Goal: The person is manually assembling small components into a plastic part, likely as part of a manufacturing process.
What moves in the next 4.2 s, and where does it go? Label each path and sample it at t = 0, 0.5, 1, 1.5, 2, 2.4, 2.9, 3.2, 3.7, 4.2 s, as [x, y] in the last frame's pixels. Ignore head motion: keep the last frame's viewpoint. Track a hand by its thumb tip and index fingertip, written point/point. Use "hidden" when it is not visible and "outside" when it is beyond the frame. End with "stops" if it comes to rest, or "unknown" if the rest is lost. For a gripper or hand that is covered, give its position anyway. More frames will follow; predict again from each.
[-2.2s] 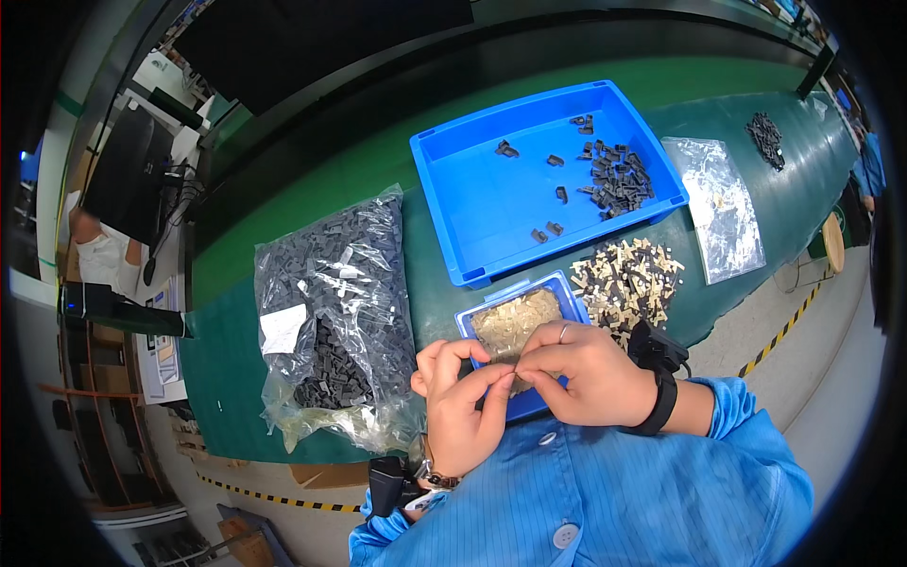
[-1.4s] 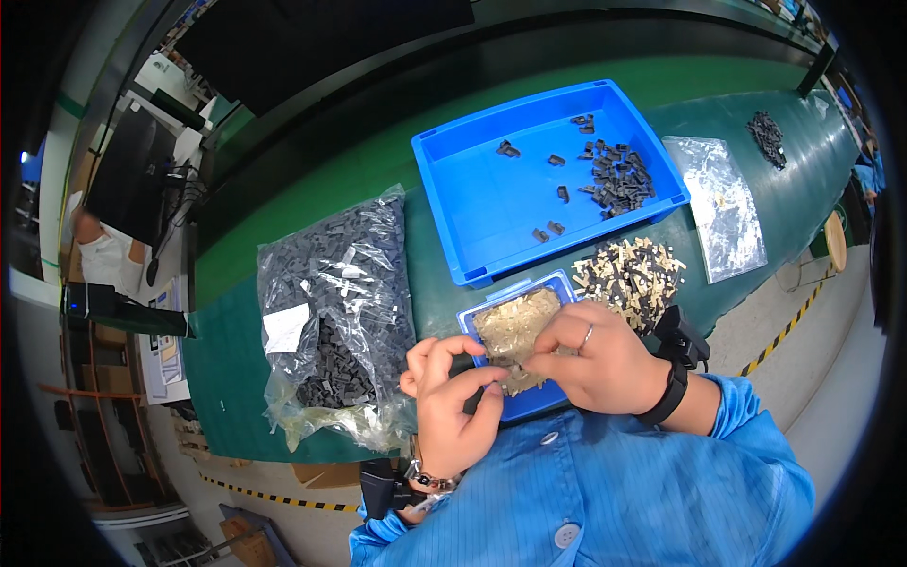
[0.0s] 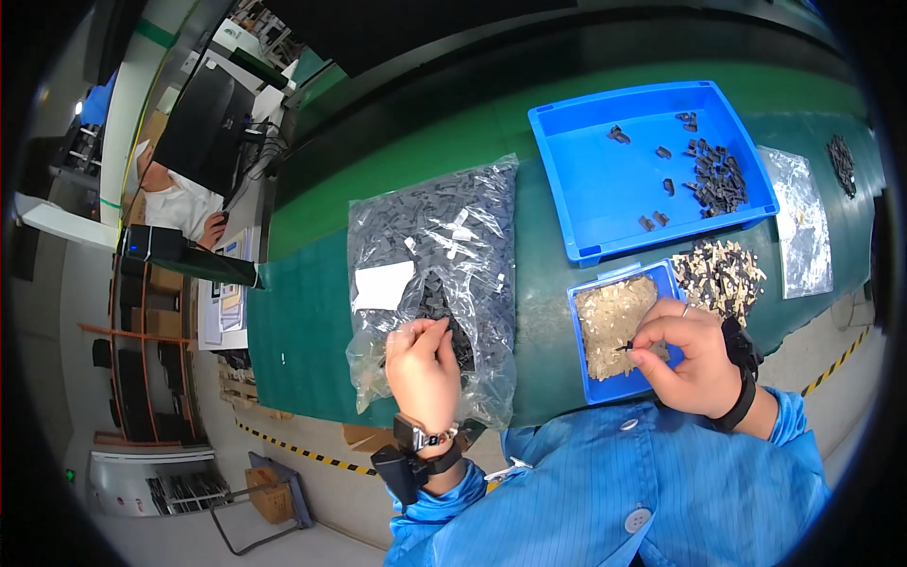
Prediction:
black plastic housing: hidden hidden [594, 379] [620, 357] [624, 362] [622, 355] [622, 356] [623, 355] [626, 364] [629, 372]
small black adhesive pad: [625, 347] [623, 352] [591, 341] [618, 318] [626, 319] [621, 346] [618, 349] [617, 348] [621, 356] hidden
left hand: [444, 336]/[441, 324] [439, 337]/[437, 329] [568, 380]/[571, 359] [593, 359]/[585, 367] [586, 362]/[589, 351] [585, 358]/[591, 354] [583, 360]/[592, 354] [582, 359]/[593, 356] [589, 363]/[595, 361] [598, 374]/[597, 370]
right hand: [634, 354]/[640, 350] [633, 358]/[638, 356] [600, 406]/[596, 346] [615, 380]/[619, 320] [621, 370]/[630, 316] [624, 363]/[619, 352] [623, 365]/[621, 357] [623, 364]/[620, 358] [625, 373]/[622, 373] [629, 377]/[627, 367]

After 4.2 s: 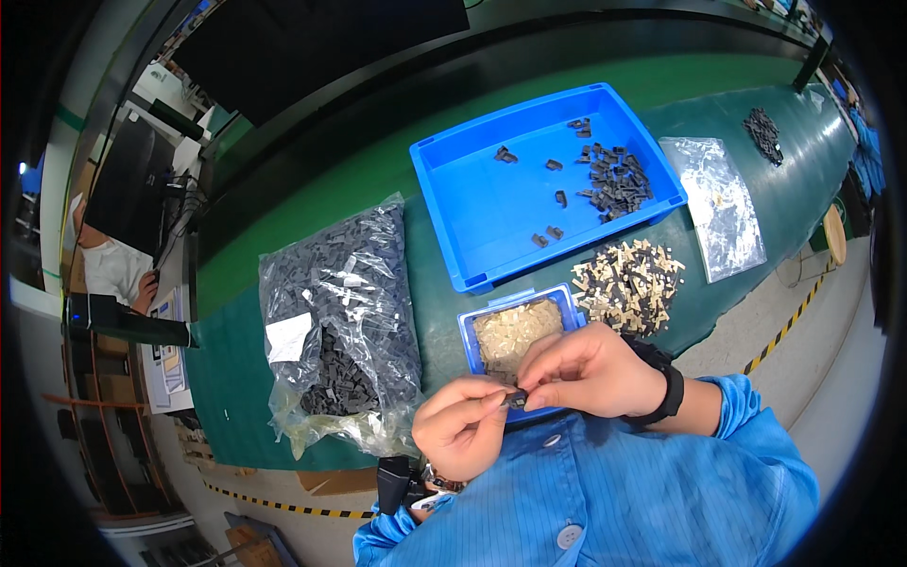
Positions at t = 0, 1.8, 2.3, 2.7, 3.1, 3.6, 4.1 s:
black plastic housing: [516, 400] [565, 121] stops
small black adhesive pad: hidden hidden [620, 263] [531, 366] [528, 383] [516, 378] [513, 378]
left hand: [505, 398]/[501, 394] [487, 377]/[472, 346] [488, 375]/[475, 346] [525, 377]/[524, 367] [518, 398]/[522, 387] [508, 388]/[513, 378] [509, 386]/[509, 378]
right hand: [533, 398]/[527, 390] [609, 301]/[606, 278] [624, 272]/[615, 262] [544, 395]/[538, 362] [526, 407]/[524, 377] [528, 395]/[521, 376] [529, 387]/[517, 382]

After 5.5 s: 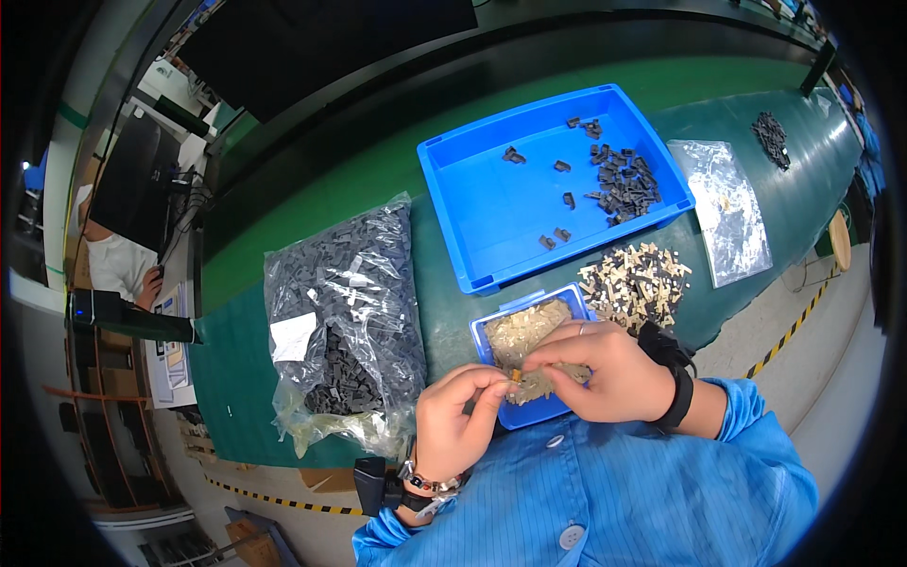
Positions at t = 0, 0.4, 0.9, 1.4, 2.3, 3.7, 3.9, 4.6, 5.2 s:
black plastic housing: hidden hidden hidden hidden hidden hidden hidden [478, 399] [502, 380]
small black adhesive pad: [516, 374] [523, 386] [524, 382] [521, 377] [538, 368] [517, 391] [515, 392] [467, 379] [490, 342]
left hand: [500, 383]/[503, 382] [509, 393]/[511, 391] [503, 387]/[495, 383] [512, 386]/[512, 377] [510, 385]/[511, 371] [359, 380]/[355, 370] [360, 372]/[353, 364] [459, 422]/[457, 404] [488, 385]/[488, 374]
right hand: [543, 376]/[533, 366] [533, 401]/[526, 397] [528, 397]/[521, 398] [529, 393]/[520, 388] [549, 378]/[550, 371] [527, 395]/[527, 391] [523, 400]/[526, 393] [485, 428]/[472, 376] [520, 387]/[495, 340]

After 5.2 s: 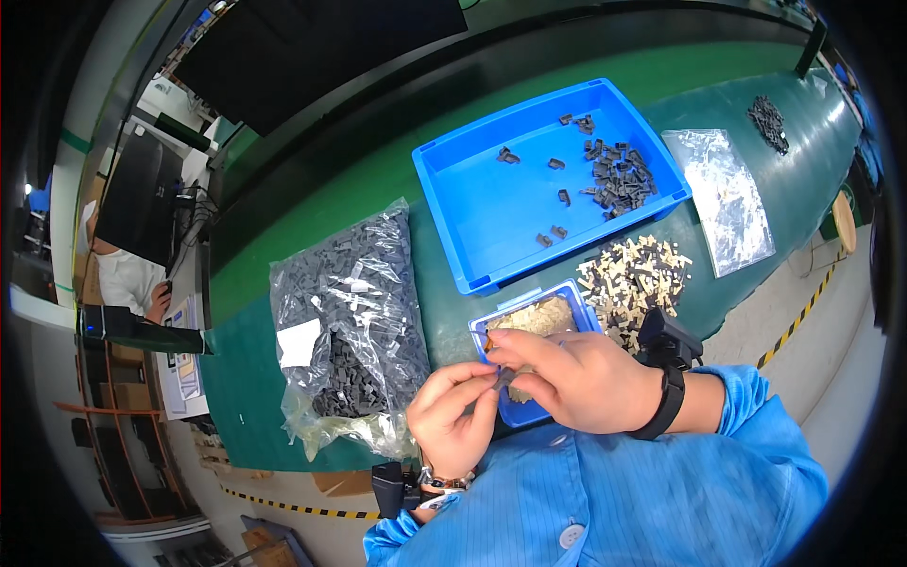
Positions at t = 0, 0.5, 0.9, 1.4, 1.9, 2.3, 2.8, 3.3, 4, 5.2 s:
black plastic housing: [505, 378] [500, 383] [500, 382] [506, 398] [508, 399] [563, 231] [554, 164] stops
small black adhesive pad: [488, 342] [504, 369] [506, 372] hidden hidden hidden hidden hidden hidden hidden
small black adhesive pad: hidden hidden hidden hidden hidden hidden hidden [619, 282] [533, 360] [517, 372]
left hand: [490, 384]/[489, 373] [488, 387]/[486, 382] [485, 388]/[486, 383] [499, 396]/[495, 395] [501, 397]/[496, 395] [463, 373]/[448, 339] [485, 384]/[470, 359] [492, 389]/[476, 362] [523, 374]/[524, 358] [499, 378]/[500, 377]
right hand: [520, 385]/[492, 340] [517, 387]/[513, 381] [515, 384]/[513, 380] [522, 391]/[515, 390] [520, 408]/[502, 392] [576, 240]/[570, 204] [618, 292]/[613, 276] [627, 280]/[627, 280] [549, 364]/[536, 359] [564, 369]/[557, 363]

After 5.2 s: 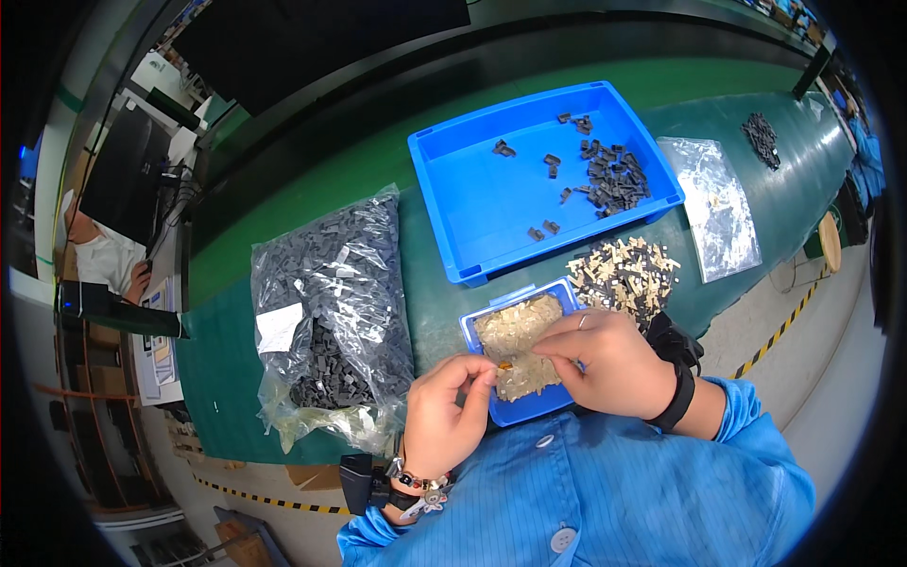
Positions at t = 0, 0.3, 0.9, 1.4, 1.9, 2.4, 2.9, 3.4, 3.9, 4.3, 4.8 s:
small black adhesive pad: [505, 366] [516, 376] [514, 369] [510, 370] [521, 371] [534, 360] [534, 357] [515, 388] [513, 378] [535, 354] [530, 358]
left hand: [486, 372]/[487, 371] [502, 382]/[504, 379] [509, 377]/[508, 365] [501, 375]/[503, 370] [511, 380]/[511, 370] [494, 372]/[494, 367] [500, 381]/[500, 370] [503, 385]/[511, 400] [497, 391]/[504, 391] [473, 390]/[474, 385] [341, 353]/[332, 338]
right hand: [552, 364]/[546, 358] [532, 378]/[528, 376] [531, 371]/[529, 372] [528, 376]/[525, 375] [539, 375]/[534, 374] [549, 364]/[544, 363] [547, 360]/[545, 356] [547, 395]/[537, 387] [530, 386]/[532, 380] [544, 359]/[547, 357] [539, 362]/[545, 362]

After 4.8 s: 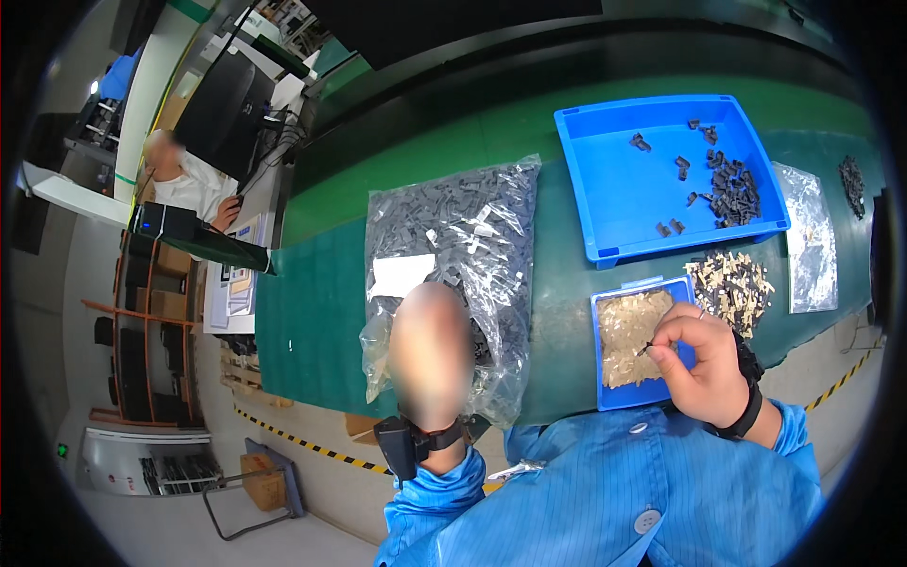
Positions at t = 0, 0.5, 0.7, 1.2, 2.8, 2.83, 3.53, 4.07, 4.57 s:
black plastic housing: hidden [497, 340] [583, 367] [634, 369] [626, 372] [626, 372] [628, 383] [629, 390] [625, 356]
small black adhesive pad: [646, 346] [633, 336] [620, 331] [643, 332] [639, 365] [639, 365] hidden hidden hidden
left hand: [452, 312]/[447, 295] [489, 345]/[489, 340] [576, 378]/[578, 379] [620, 379]/[628, 370] [599, 372]/[612, 362] [600, 372]/[613, 362] [608, 380]/[620, 370] [622, 381]/[626, 376] [604, 358]/[597, 353]
right hand: [654, 351]/[659, 352] [642, 365]/[644, 343] [624, 386]/[625, 334] [636, 389]/[641, 334] [645, 382]/[644, 375] [644, 382]/[643, 375] [650, 377]/[641, 375] [644, 404]/[633, 381] [648, 363]/[643, 344]

